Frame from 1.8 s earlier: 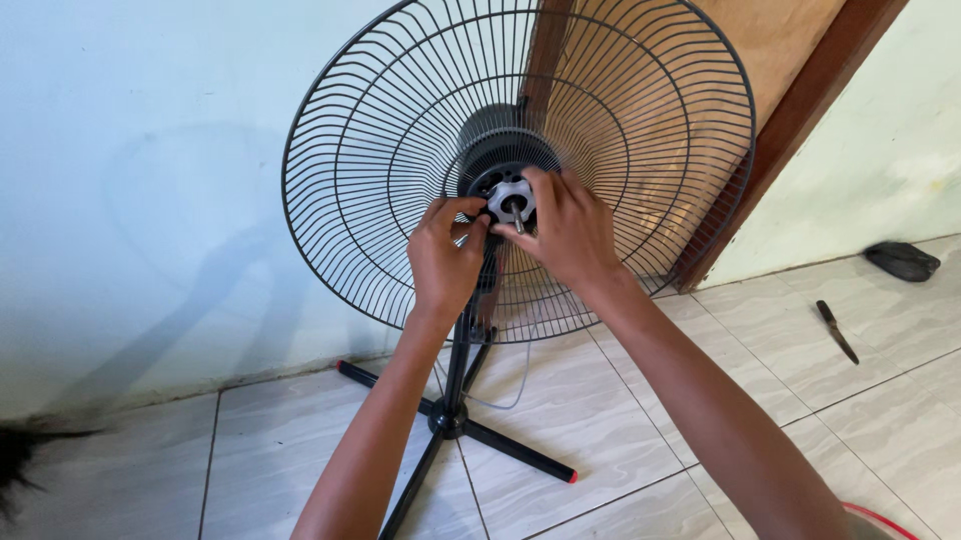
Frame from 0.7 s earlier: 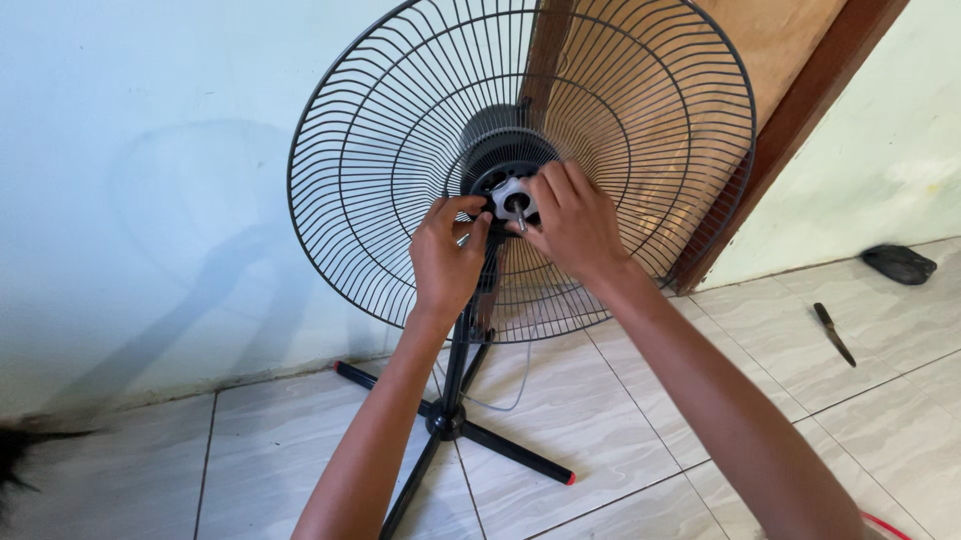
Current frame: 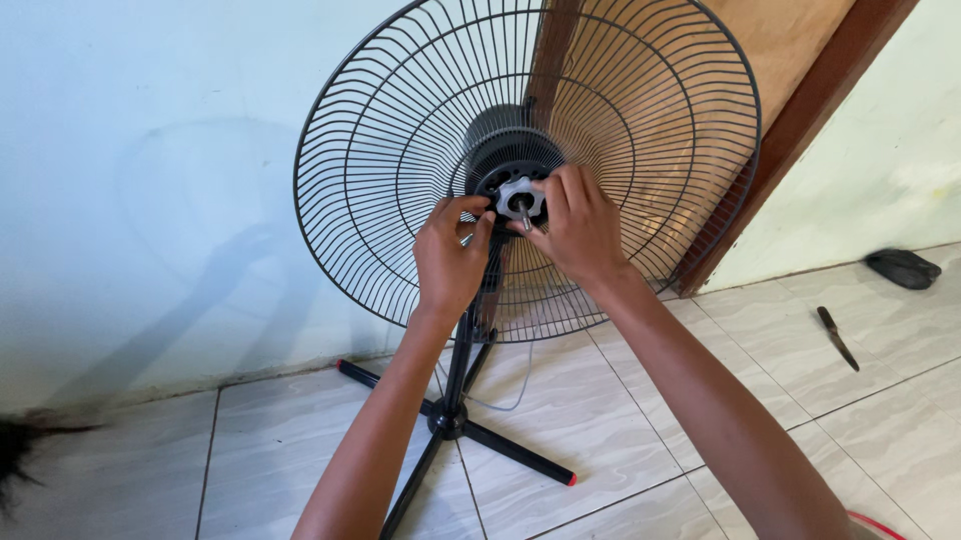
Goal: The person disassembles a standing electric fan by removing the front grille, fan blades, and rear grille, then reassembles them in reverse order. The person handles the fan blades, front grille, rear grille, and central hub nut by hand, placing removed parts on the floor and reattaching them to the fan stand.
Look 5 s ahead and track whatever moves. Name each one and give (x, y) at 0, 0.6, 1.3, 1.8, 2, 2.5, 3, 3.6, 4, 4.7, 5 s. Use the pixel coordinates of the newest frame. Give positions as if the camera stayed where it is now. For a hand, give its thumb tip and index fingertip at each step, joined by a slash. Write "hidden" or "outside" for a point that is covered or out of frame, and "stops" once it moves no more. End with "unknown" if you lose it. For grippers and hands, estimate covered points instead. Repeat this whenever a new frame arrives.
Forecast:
left hand: (487, 217)/(483, 205) (488, 216)/(482, 205) (489, 216)/(483, 207) (487, 216)/(483, 206) (487, 216)/(481, 209) (489, 217)/(482, 209) (489, 222)/(483, 211) (311, 202)/(295, 170) (306, 190)/(309, 162) (334, 190)/(324, 169) (333, 190)/(324, 172)
right hand: (510, 229)/(543, 186) (512, 227)/(537, 184) (517, 228)/(537, 186) (514, 230)/(540, 188) (514, 232)/(537, 178) (514, 228)/(546, 191) (509, 226)/(538, 183) (717, 210)/(776, 157) (725, 196)/(751, 135) (707, 210)/(757, 149) (602, 237)/(622, 181)

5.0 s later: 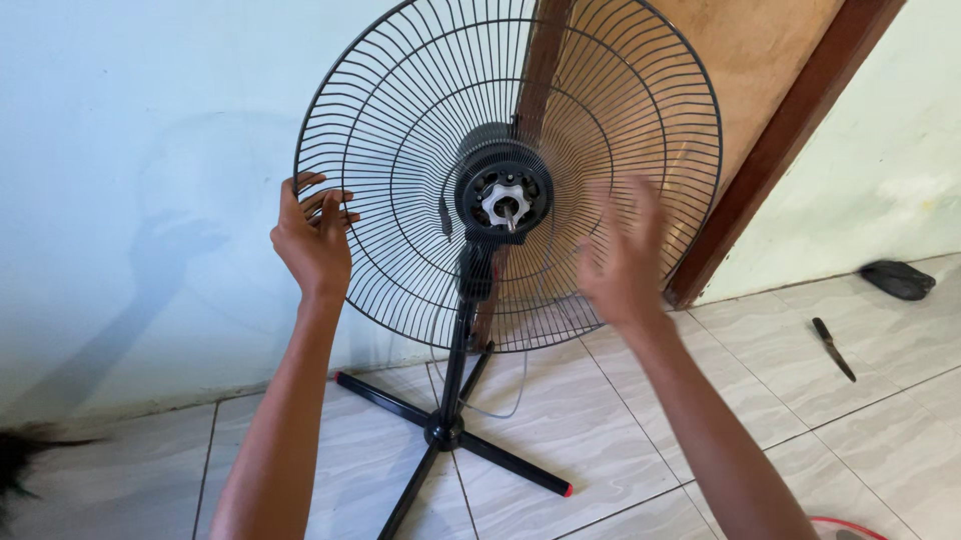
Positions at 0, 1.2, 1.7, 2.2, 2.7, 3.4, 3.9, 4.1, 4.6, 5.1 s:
right hand: (583, 238)/(597, 182) (486, 229)/(521, 189) (512, 226)/(504, 180) (496, 224)/(480, 185) (505, 227)/(475, 197) (510, 226)/(484, 192) (493, 226)/(486, 183) (486, 215)/(503, 173) (491, 225)/(491, 185) (521, 223)/(489, 190)

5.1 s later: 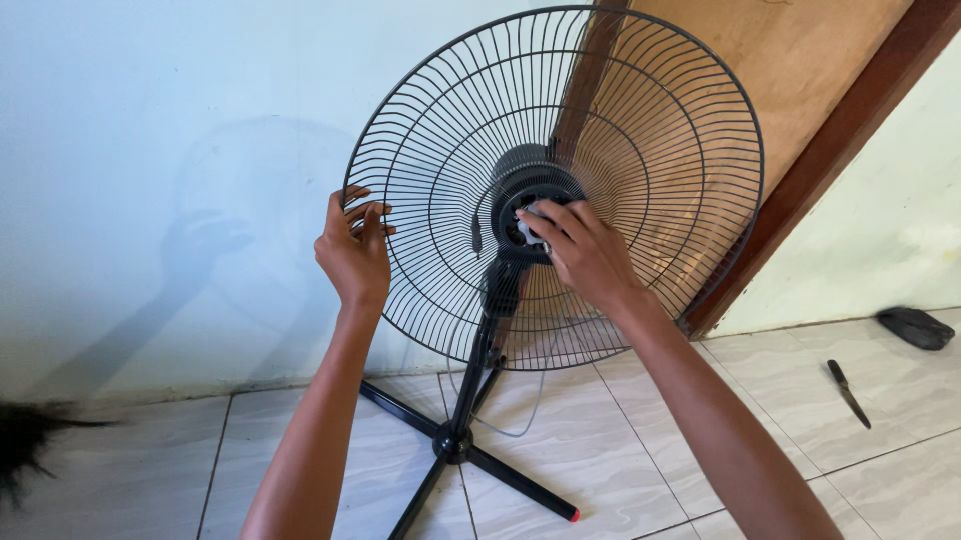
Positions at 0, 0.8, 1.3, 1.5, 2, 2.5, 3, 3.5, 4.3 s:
black wire rear grille: (553, 187) (553, 185) (553, 187) (545, 184) (547, 187) (543, 203) (572, 192) stops
white plastic lock nut: (538, 224) (534, 221) (536, 228) (533, 222) (534, 226) (533, 233) (612, 240) stops
left hand: (372, 208)/(367, 193) (374, 208)/(366, 192) (375, 206)/(368, 194) (371, 208)/(363, 191) (373, 208)/(368, 196) (371, 224)/(364, 207) (519, 367)/(527, 366) (744, 507)/(740, 515) outside
right hand: (552, 245)/(525, 211) (531, 240)/(527, 216) (518, 237)/(548, 210) (520, 239)/(538, 205) (540, 239)/(534, 209) (530, 254)/(535, 213) (615, 389)/(618, 347) (810, 508)/(802, 476) outside

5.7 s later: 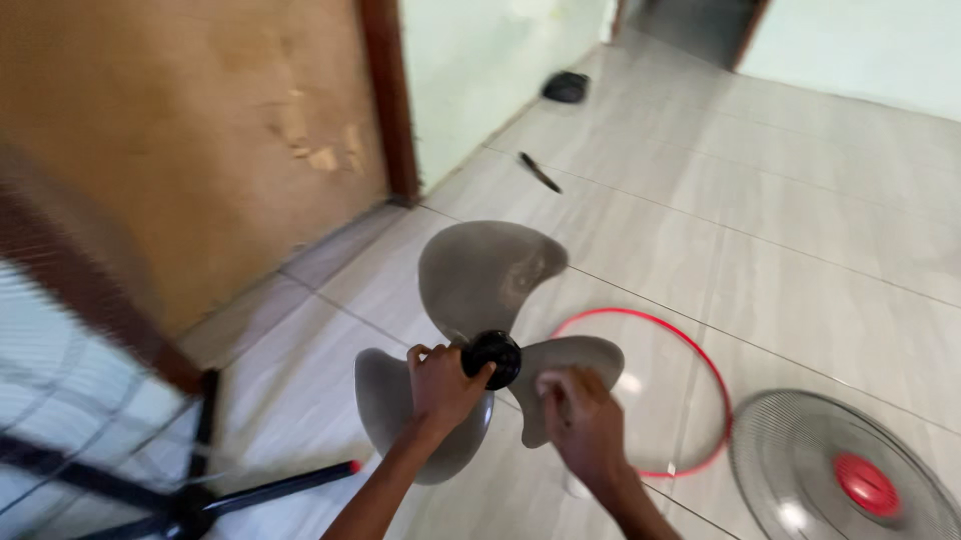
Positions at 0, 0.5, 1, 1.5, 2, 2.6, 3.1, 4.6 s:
dark three-blade fan propeller: (491, 360) (81, 518) outside outside outside outside outside outside
left hand: (493, 368)/(468, 368) outside outside outside outside outside outside outside
right hand: (543, 389)/(548, 379) (82, 525)/(119, 463) outside outside outside outside outside outside

